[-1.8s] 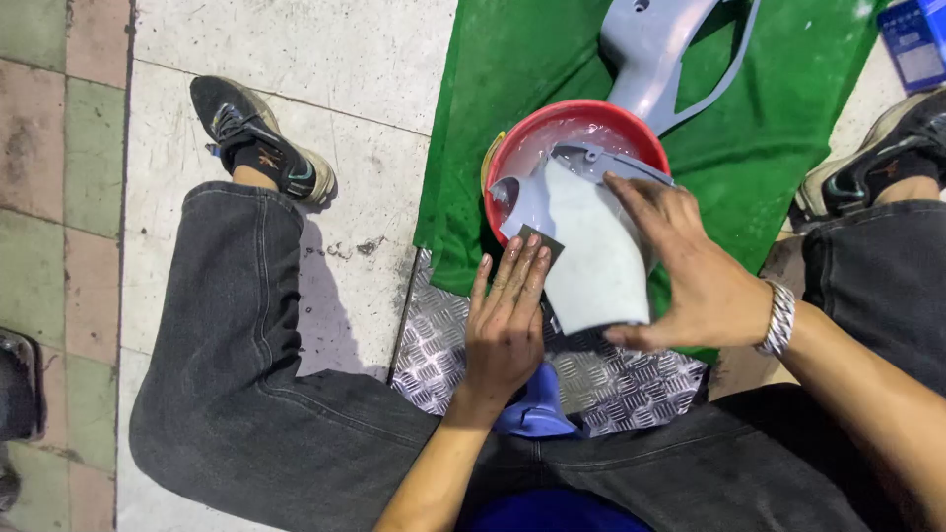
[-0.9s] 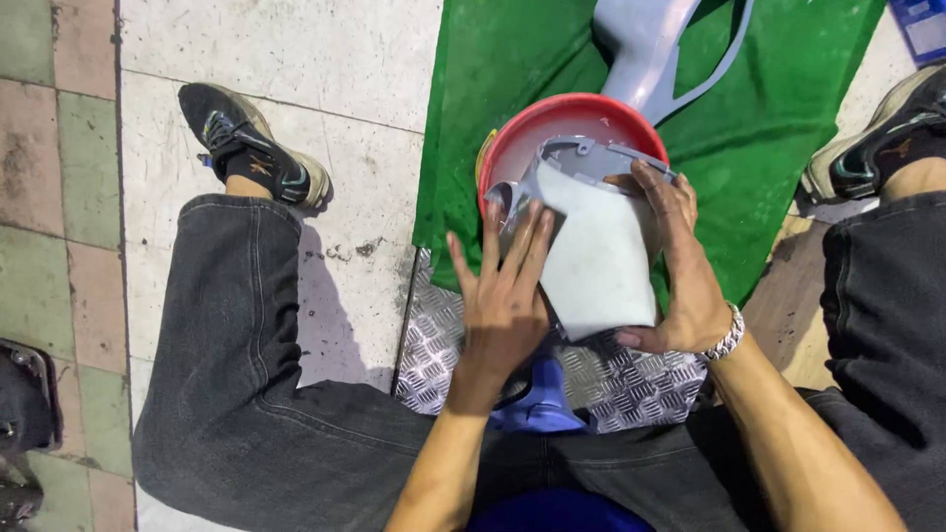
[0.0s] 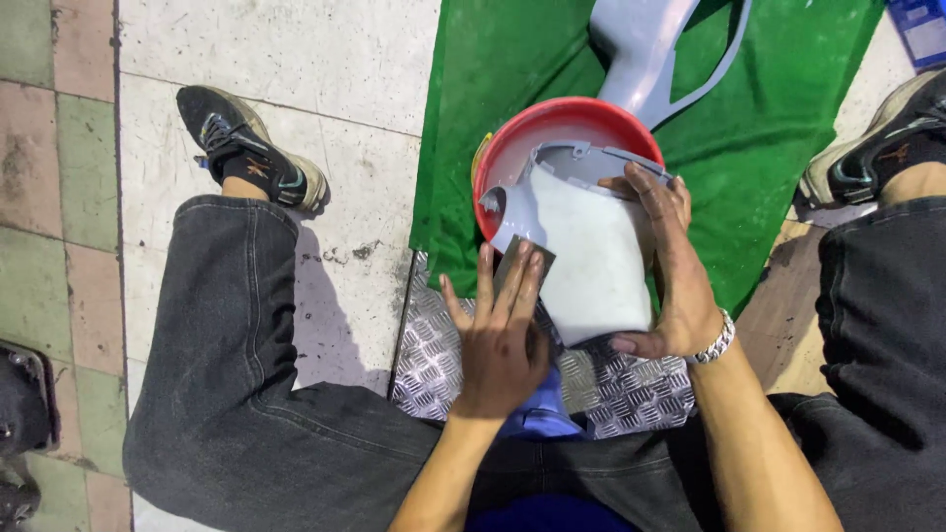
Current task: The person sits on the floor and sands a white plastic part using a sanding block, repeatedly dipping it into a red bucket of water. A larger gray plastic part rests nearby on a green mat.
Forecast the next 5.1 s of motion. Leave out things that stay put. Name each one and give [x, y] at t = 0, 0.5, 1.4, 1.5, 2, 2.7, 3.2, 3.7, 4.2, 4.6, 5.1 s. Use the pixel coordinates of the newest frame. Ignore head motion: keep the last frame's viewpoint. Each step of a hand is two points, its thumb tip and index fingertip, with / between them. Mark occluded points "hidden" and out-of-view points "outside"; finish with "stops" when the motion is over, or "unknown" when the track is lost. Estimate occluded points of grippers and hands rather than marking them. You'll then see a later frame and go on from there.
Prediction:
white plastic part: [585, 247] [579, 250] [580, 250] [582, 253] [582, 250] [580, 248] [572, 239] [560, 236] [560, 246] [578, 276] [606, 269]
dark sanding block: [525, 266] [525, 252] [526, 265] [527, 261] [521, 274] [528, 279] [533, 250] [532, 261] [531, 273] [530, 284] hidden
left hand: [539, 330]/[537, 256] [536, 317]/[536, 238] [548, 328]/[533, 252] [537, 313]/[535, 246] [527, 338]/[533, 260] [546, 334]/[541, 257] [546, 313]/[544, 221] [565, 348]/[519, 250] [573, 363]/[518, 262] [558, 379]/[538, 287] [557, 328]/[581, 262]
right hand: [616, 348]/[631, 176] [616, 345]/[622, 182] [611, 352]/[603, 189] [614, 351]/[603, 191] [620, 369]/[615, 188] [623, 364]/[620, 178] [580, 353]/[590, 188] [518, 346]/[542, 196] [527, 363]/[539, 211] [566, 400]/[589, 231] [639, 367]/[675, 201]

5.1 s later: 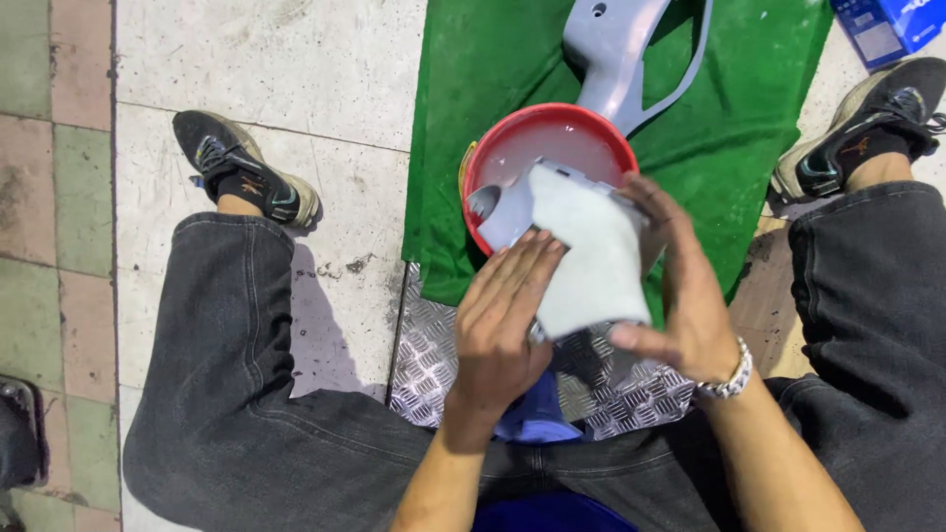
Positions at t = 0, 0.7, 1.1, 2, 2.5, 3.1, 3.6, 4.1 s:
white plastic part: [579, 251] [589, 169] [576, 187] [523, 228] [519, 227] [527, 216] [523, 214] [542, 269]
dark sanding block: hidden hidden hidden [479, 199] [428, 200] [493, 182] [485, 164] [494, 185]
left hand: [539, 312]/[557, 247] [534, 159]/[567, 104] [511, 180]/[551, 126] [462, 227]/[484, 206] [417, 217]/[435, 189] [475, 197]/[497, 169] [470, 175]/[492, 147] [491, 190]/[521, 162]
right hand: [615, 338]/[639, 185] [561, 233]/[678, 125] [547, 247]/[646, 148] [523, 296]/[580, 246] [521, 291]/[581, 242] [511, 282]/[566, 235] [508, 277]/[567, 223] [605, 283]/[721, 203]

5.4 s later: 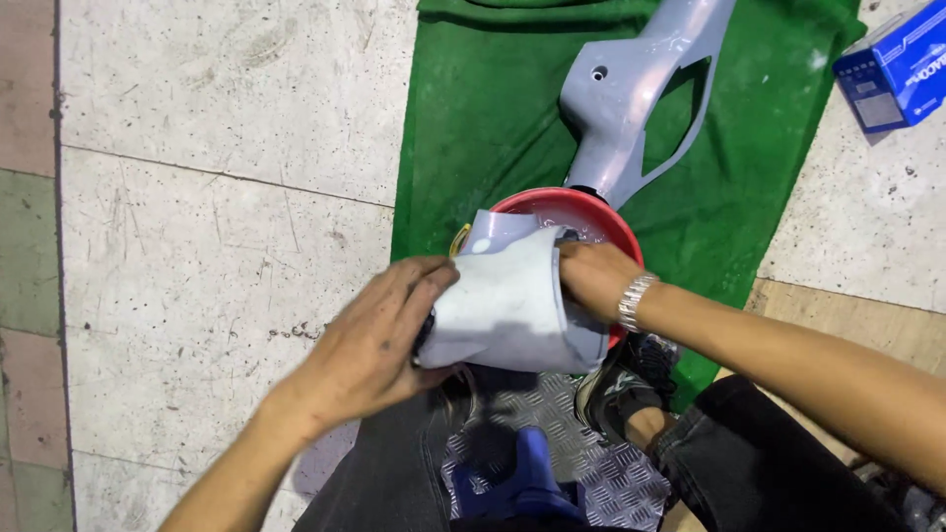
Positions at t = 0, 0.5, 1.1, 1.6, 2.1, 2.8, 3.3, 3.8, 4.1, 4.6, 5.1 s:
white plastic part: [503, 300] [546, 258] [564, 231] [577, 230] [544, 224] [545, 220] [545, 226] [547, 222] [568, 258] [555, 228] [553, 225]
dark sanding block: hidden [641, 238] [608, 251] hidden hidden hidden hidden hidden hidden hidden hidden
left hand: [441, 369]/[459, 276] [444, 232]/[549, 159] [547, 286]/[556, 190] [594, 304]/[553, 198] [579, 271]/[479, 183] [585, 275]/[477, 191] [579, 276]/[482, 198] [593, 257]/[472, 174] [599, 299]/[504, 196] [596, 259]/[492, 177] [600, 257]/[493, 174]
right hand: [567, 278]/[563, 280] [662, 256]/[655, 223] [615, 280]/[600, 242] [583, 290]/[593, 217] [591, 238]/[573, 188] [579, 255]/[584, 184] [570, 267]/[583, 192] [606, 243]/[578, 191] [621, 271]/[604, 213] [601, 257]/[594, 200] [592, 238]/[595, 185]

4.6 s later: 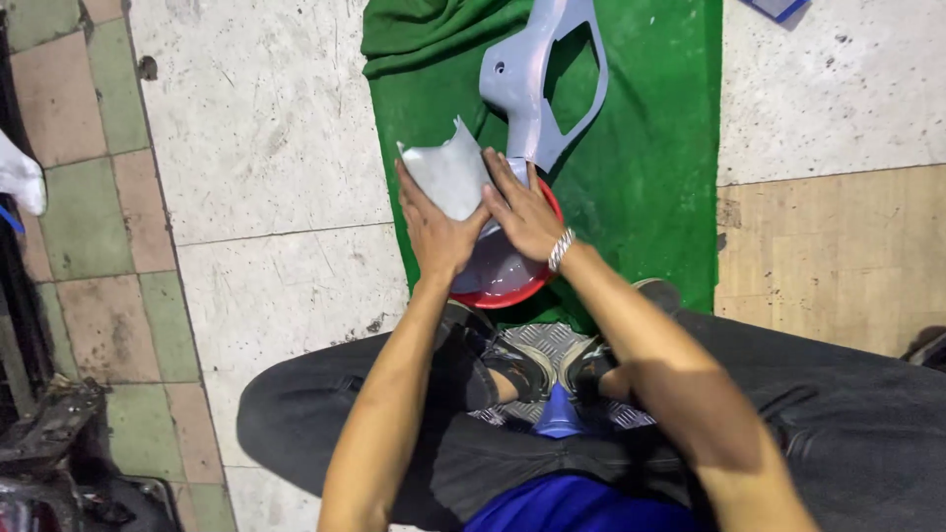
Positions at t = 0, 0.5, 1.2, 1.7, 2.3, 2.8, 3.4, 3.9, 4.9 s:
right hand: [480, 192]/[484, 156] [483, 183]/[486, 145] [489, 198]/[492, 160] [482, 161]/[478, 132] [503, 187]/[489, 159] [498, 165]/[481, 143] [491, 185]/[483, 159] [509, 168]/[483, 153] [485, 179]/[479, 150]

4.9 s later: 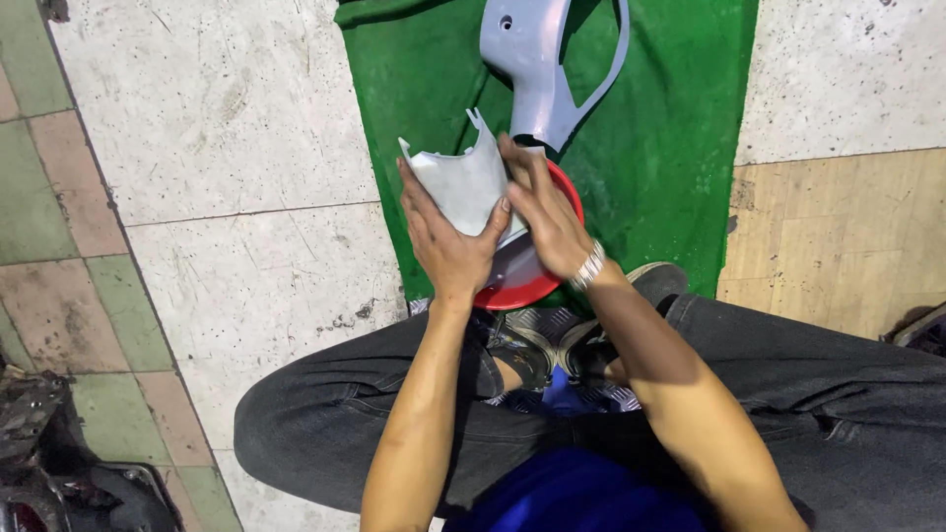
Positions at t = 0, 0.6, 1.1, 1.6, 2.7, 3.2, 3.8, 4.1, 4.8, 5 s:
dark sanding block: [514, 160] [525, 175] hidden hidden hidden [532, 174] [532, 154] [533, 158] [536, 165] [537, 168]
right hand: [510, 188]/[498, 146] [529, 204]/[510, 163] [513, 174]/[494, 137] [512, 165]/[492, 132] [511, 179]/[513, 130] [526, 205]/[515, 162] [523, 180]/[506, 144] [515, 162]/[497, 131] [510, 161]/[498, 129] [522, 192]/[511, 157]

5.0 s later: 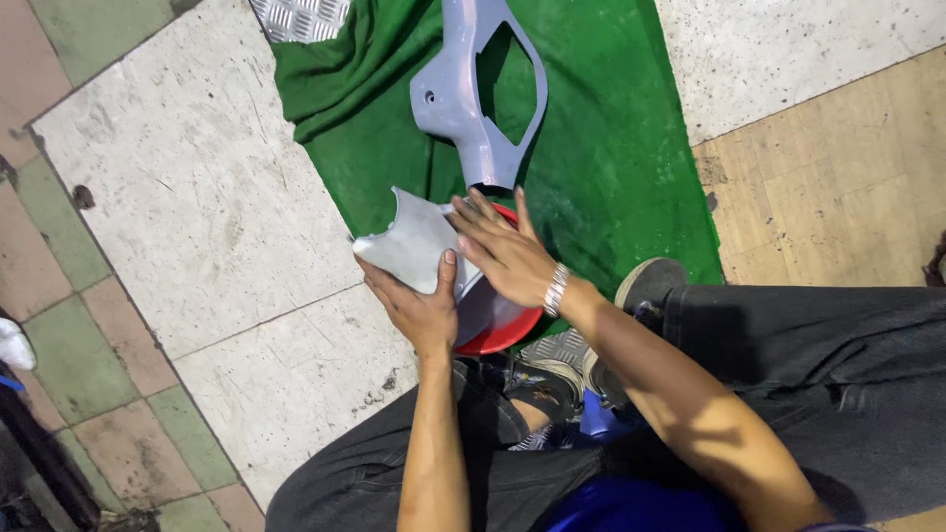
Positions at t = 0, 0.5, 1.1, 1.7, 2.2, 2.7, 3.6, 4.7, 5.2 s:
dark sanding block: [470, 216] [505, 301] hidden hidden hidden hidden [443, 224] [455, 240] [451, 231]
right hand: [460, 242]/[447, 213] [523, 316]/[495, 294] [473, 296]/[474, 300] [475, 240]/[460, 213] [437, 229]/[431, 197] [442, 239]/[434, 203] [432, 243]/[427, 209] [455, 267]/[445, 224] [454, 245]/[437, 216]

